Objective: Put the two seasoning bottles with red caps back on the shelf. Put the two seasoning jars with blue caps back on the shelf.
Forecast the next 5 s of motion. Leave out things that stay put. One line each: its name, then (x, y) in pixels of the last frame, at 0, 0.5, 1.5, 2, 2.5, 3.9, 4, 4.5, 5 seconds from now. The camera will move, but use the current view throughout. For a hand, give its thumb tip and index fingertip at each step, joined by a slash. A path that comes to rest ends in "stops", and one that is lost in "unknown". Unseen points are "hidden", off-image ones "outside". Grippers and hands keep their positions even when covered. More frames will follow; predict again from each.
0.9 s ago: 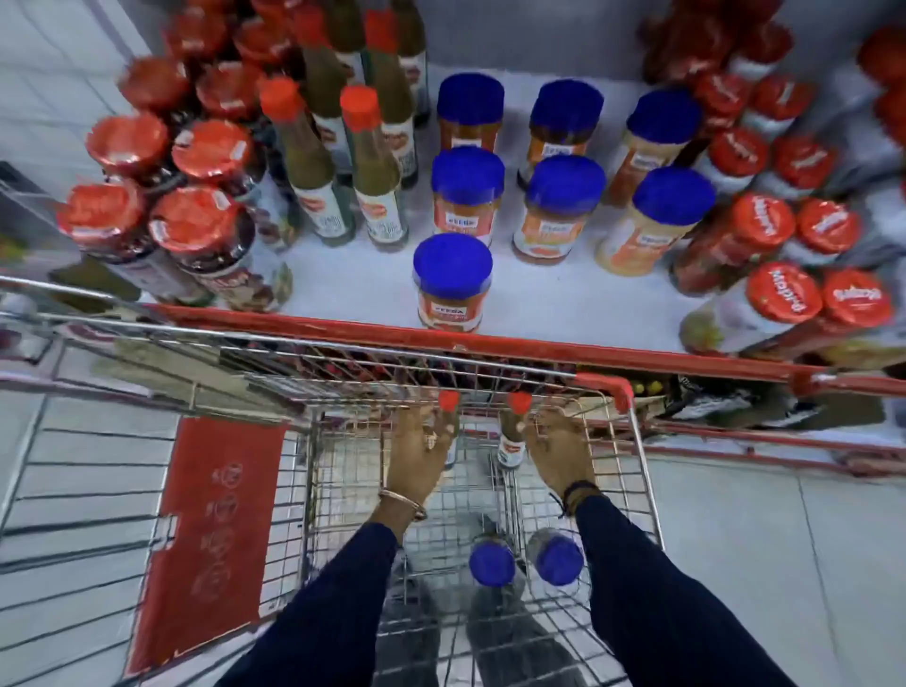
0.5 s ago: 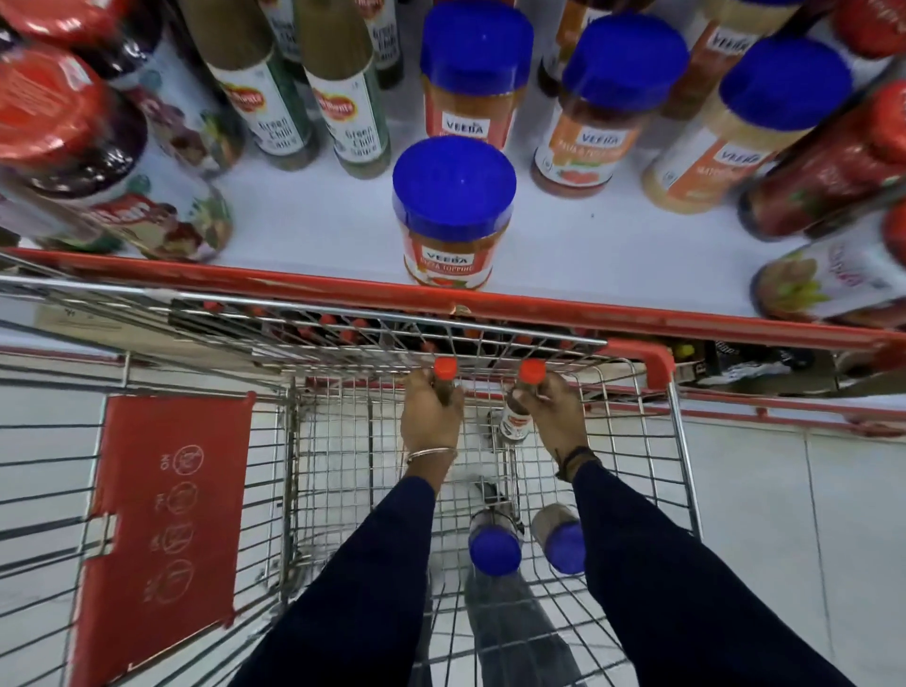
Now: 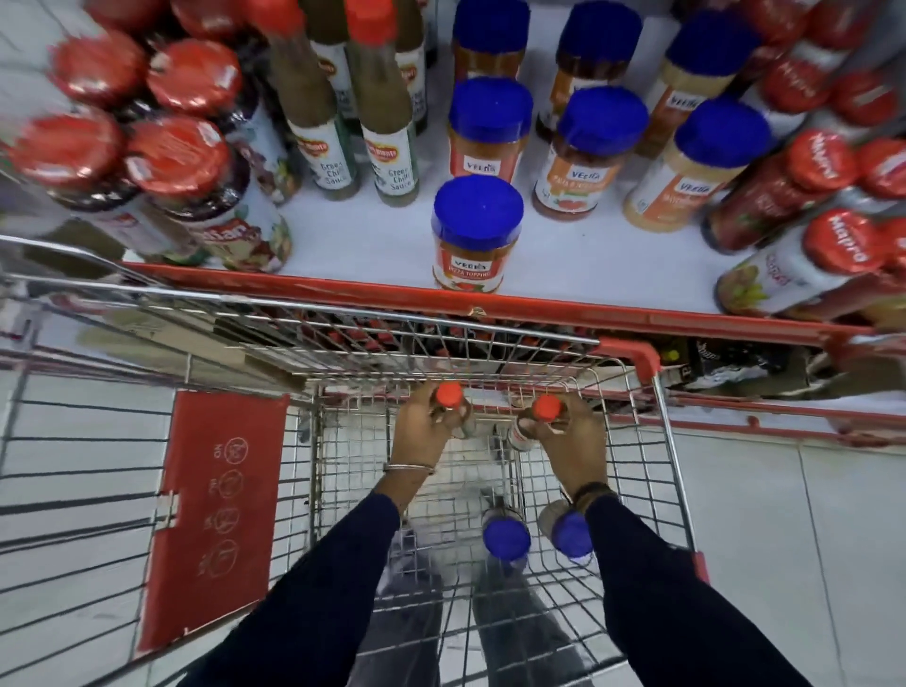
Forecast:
green sauce bottle with red cap: (452, 408) (340, 389) (293, 206) stops
green sauce bottle with red cap: (532, 422) (466, 408) (368, 207) (377, 212) stops
blue-capped jar with green label: (504, 533) (504, 533) (504, 533) (504, 533) (512, 539) (611, 310) (624, 269) (597, 255) (603, 248)
blue-capped jar with orange label: (566, 528) (566, 528) (566, 528) (566, 528) (561, 529) (758, 291) (765, 249) (680, 255) (688, 258)
left hand: (462, 411)/(455, 395) (352, 385)/(333, 341) (293, 180)/(272, 131) (276, 260)/(258, 218) (517, 559)/(507, 493) (667, 365)/(675, 254) (669, 318)/(684, 204) (637, 272)/(641, 189) (601, 266)/(621, 178)
right hand: (522, 425)/(541, 409) (454, 391)/(489, 360) (321, 169)/(375, 152) (401, 309)/(428, 258) (562, 558)/(559, 492) (793, 343)/(820, 250) (788, 292)/(825, 196) (716, 269)/(705, 225) (707, 266)/(734, 161)

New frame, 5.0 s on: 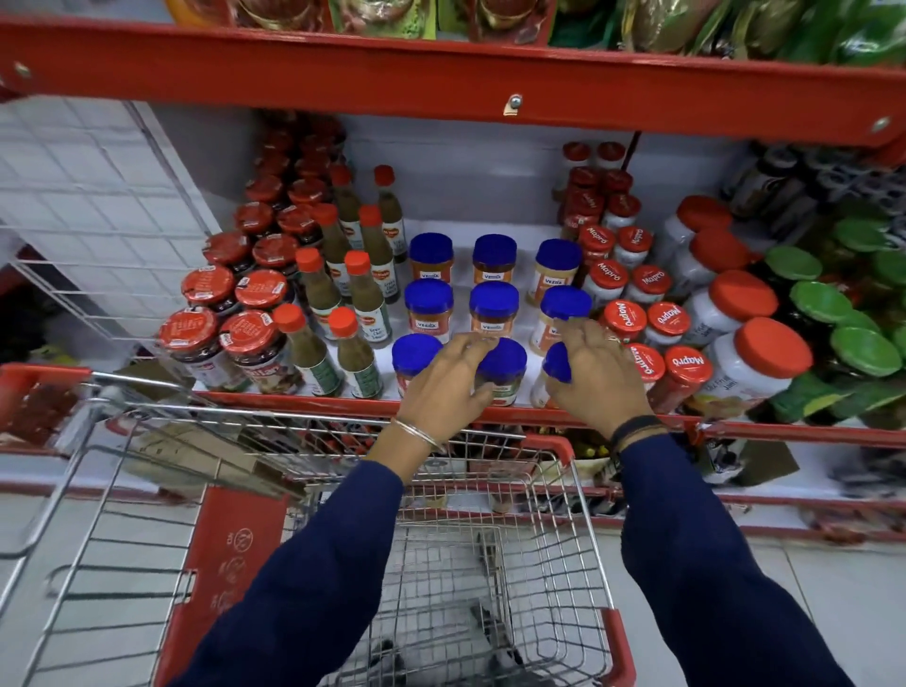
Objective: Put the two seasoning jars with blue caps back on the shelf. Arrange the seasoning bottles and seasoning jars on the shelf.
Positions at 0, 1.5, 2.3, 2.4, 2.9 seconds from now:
left hand: (488, 381)/(493, 333) (311, 341)/(298, 316) (307, 342)/(279, 314) (299, 354)/(280, 334) (453, 375)/(463, 371)
right hand: (552, 379)/(559, 321) (334, 346)/(348, 324) (341, 352)/(358, 322) (354, 355)/(374, 327) (520, 387)/(525, 370)

